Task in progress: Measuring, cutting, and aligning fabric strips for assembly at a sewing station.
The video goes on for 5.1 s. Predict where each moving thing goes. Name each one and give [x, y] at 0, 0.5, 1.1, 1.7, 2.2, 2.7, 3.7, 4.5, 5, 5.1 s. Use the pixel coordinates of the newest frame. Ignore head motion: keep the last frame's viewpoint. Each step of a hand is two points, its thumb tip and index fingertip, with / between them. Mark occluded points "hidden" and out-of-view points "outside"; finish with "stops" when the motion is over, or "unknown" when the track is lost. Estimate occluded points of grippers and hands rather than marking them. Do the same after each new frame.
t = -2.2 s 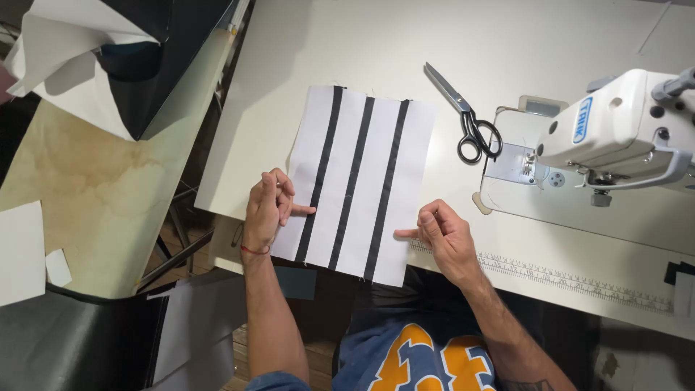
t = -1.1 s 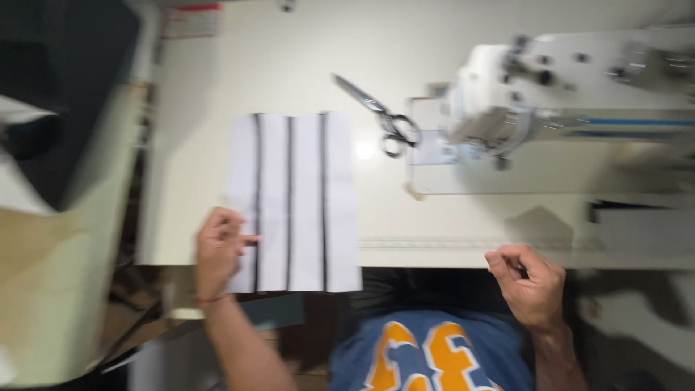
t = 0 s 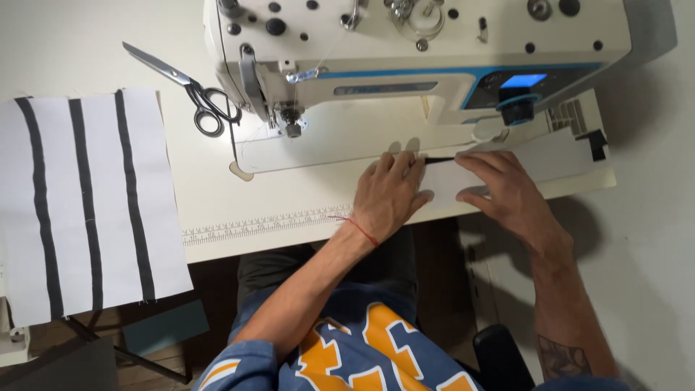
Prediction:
white fabric panel with three black stripes: [89, 204] [89, 204] [89, 204] [66, 217] [71, 210] [98, 199] [74, 198] [81, 193] [81, 198] [78, 200]
white fabric strip: [521, 166] [522, 165] [517, 167] [420, 191] stops
left hand: [428, 195]/[421, 162] [432, 199]/[436, 167] [433, 203]/[436, 180] [140, 236]/[127, 220] [89, 195]/[79, 165] outside [42, 188]/[25, 150] [6, 201]/outside [5, 203]/outside outside
right hand: [461, 196]/[458, 160] [465, 192]/[463, 171] [456, 187]/[451, 153] [331, 220]/[317, 201] [79, 216]/[68, 168] [109, 202]/[136, 136] [79, 239]/[94, 146] [145, 244]/[137, 148] [141, 249]/[137, 155] [141, 251]/[133, 154]

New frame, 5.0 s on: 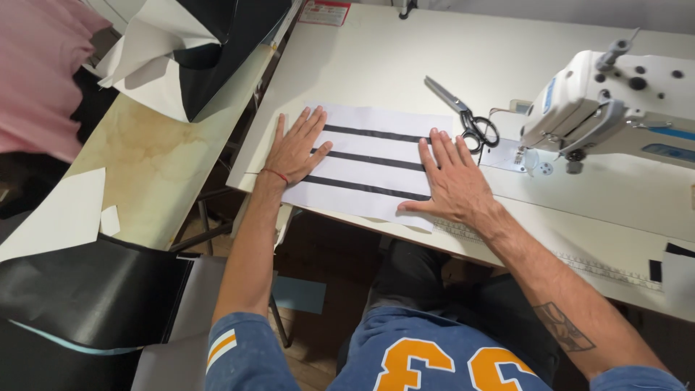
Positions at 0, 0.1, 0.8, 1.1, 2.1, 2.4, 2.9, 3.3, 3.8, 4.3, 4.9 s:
left hand: [333, 145]/[327, 115] [323, 131]/[320, 107] [389, 146]/[394, 117] [351, 128]/[349, 103] [307, 160]/[287, 132] [309, 157]/[287, 128] [222, 140]/[231, 118] [222, 141]/[236, 128] [230, 137]/[246, 135] [411, 204]/[406, 195] [417, 233]/[391, 228]
right hand: [395, 209]/[420, 143] [397, 210]/[422, 142] [356, 125]/[387, 108] [372, 139]/[403, 117] [419, 216]/[437, 179] [416, 221]/[434, 184] [422, 212]/[447, 172] [427, 213]/[445, 176] [430, 213]/[447, 182] [450, 217]/[456, 201] [448, 219]/[454, 205]

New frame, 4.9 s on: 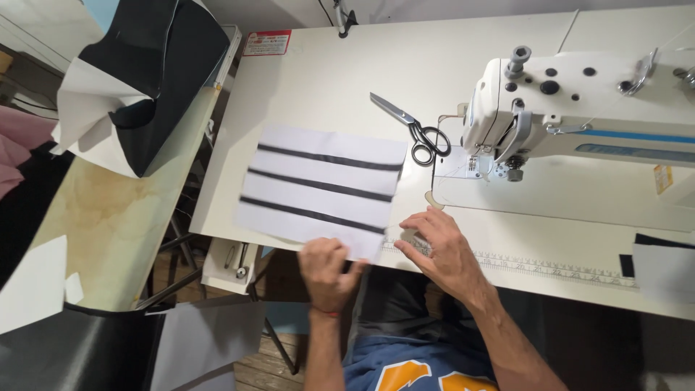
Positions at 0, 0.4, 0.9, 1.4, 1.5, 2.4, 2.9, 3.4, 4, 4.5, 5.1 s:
white fabric panel with three black stripes: [320, 186] [300, 177] [299, 178] [313, 170] [291, 156] [326, 228] [324, 171] [317, 171] stops
left hand: [371, 258]/[347, 256] [290, 234]/[265, 246] [252, 203]/[229, 196] [270, 181]/[258, 167] [243, 168]/[238, 161] [274, 248]/[276, 240] [271, 196]/[267, 211] [267, 199]/[262, 214] [337, 228]/[330, 195] [332, 238]/[326, 202] [342, 240]/[326, 198]
right hand: [396, 242]/[401, 227] [389, 245]/[395, 230] [371, 204]/[385, 168] [332, 151]/[343, 144] [314, 135]/[329, 133] [382, 218]/[363, 216] [368, 178]/[379, 179] [357, 174]/[373, 170] [379, 204]/[370, 180] [367, 210]/[367, 190] [377, 213]/[363, 195]

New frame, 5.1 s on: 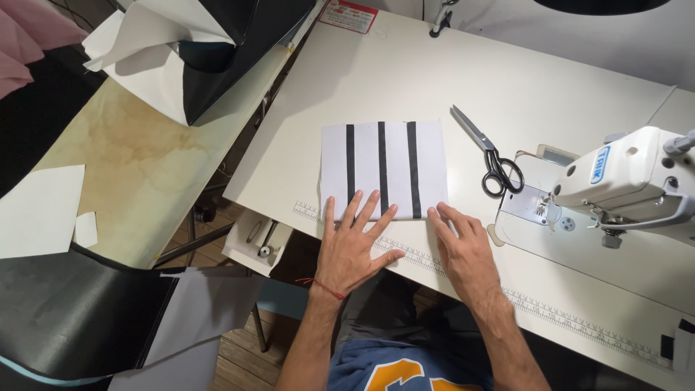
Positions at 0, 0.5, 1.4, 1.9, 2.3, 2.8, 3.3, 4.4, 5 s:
white fabric panel with three black stripes: [383, 171] [397, 199] [374, 215] [310, 311] [328, 379] [333, 375] [353, 312] [418, 220] [420, 206]
left hand: [407, 255]/[397, 207] [394, 262]/[405, 237] [341, 236]/[336, 224] [287, 296]/[293, 262] [309, 362]/[324, 339] [323, 346]/[329, 323] [306, 289]/[299, 265] [370, 273]/[345, 239] [369, 239]/[367, 236]
right hand: [438, 234]/[428, 211] [438, 268]/[426, 238] [387, 251]/[375, 213] [343, 360]/[333, 356] outside outside [424, 329]/[400, 323] [471, 278]/[502, 246] [470, 257]/[479, 245]

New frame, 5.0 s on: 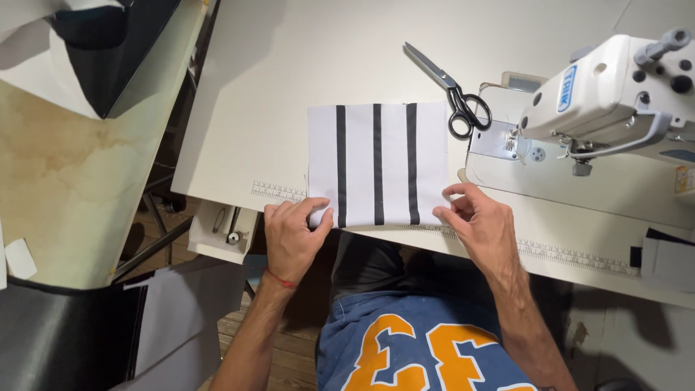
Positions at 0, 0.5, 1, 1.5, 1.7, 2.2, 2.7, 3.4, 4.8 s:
white fabric panel with three black stripes: [378, 165] [376, 165] [372, 162] [372, 156] [375, 152] [379, 150] [382, 162] [390, 163] [349, 135]
left hand: [331, 210]/[328, 206] [323, 211]/[318, 215] [415, 214]/[419, 179] [417, 215]/[418, 175] [418, 215]/[417, 176] [417, 215]/[416, 179] [342, 226]/[337, 206] [334, 219]/[334, 206] [371, 258]/[364, 198]
right hand: [436, 209]/[444, 195] [432, 204]/[432, 193] [428, 202]/[430, 193] [410, 244]/[410, 210] [425, 229]/[414, 207] [428, 228]/[414, 209] [434, 230]/[425, 216] [432, 228]/[415, 225] [368, 246]/[372, 200]

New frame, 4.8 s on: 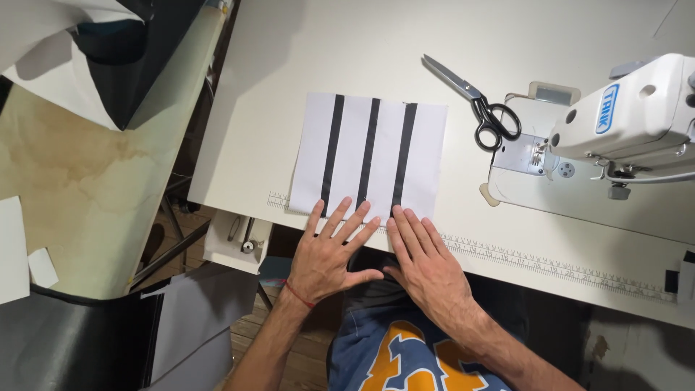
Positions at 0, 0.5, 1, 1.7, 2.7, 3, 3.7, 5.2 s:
white fabric panel with three black stripes: [368, 159] [366, 160] [365, 160] [315, 128] [334, 119] stops
white fabric strip: [687, 286] [687, 286] [687, 286] [687, 286] outside outside outside outside
black fabric strip: [690, 257] [690, 257] [690, 257] [690, 257] [690, 257] outside outside outside
left hand: [387, 279]/[380, 218] [372, 275]/[359, 214] [360, 266]/[338, 209] [338, 249]/[337, 193] [694, 269]/outside [691, 265]/[694, 259] outside outside
right hand: [383, 265]/[388, 219] [383, 269]/[387, 223] [391, 277]/[407, 227] [546, 354]/[540, 302] outside outside outside outside

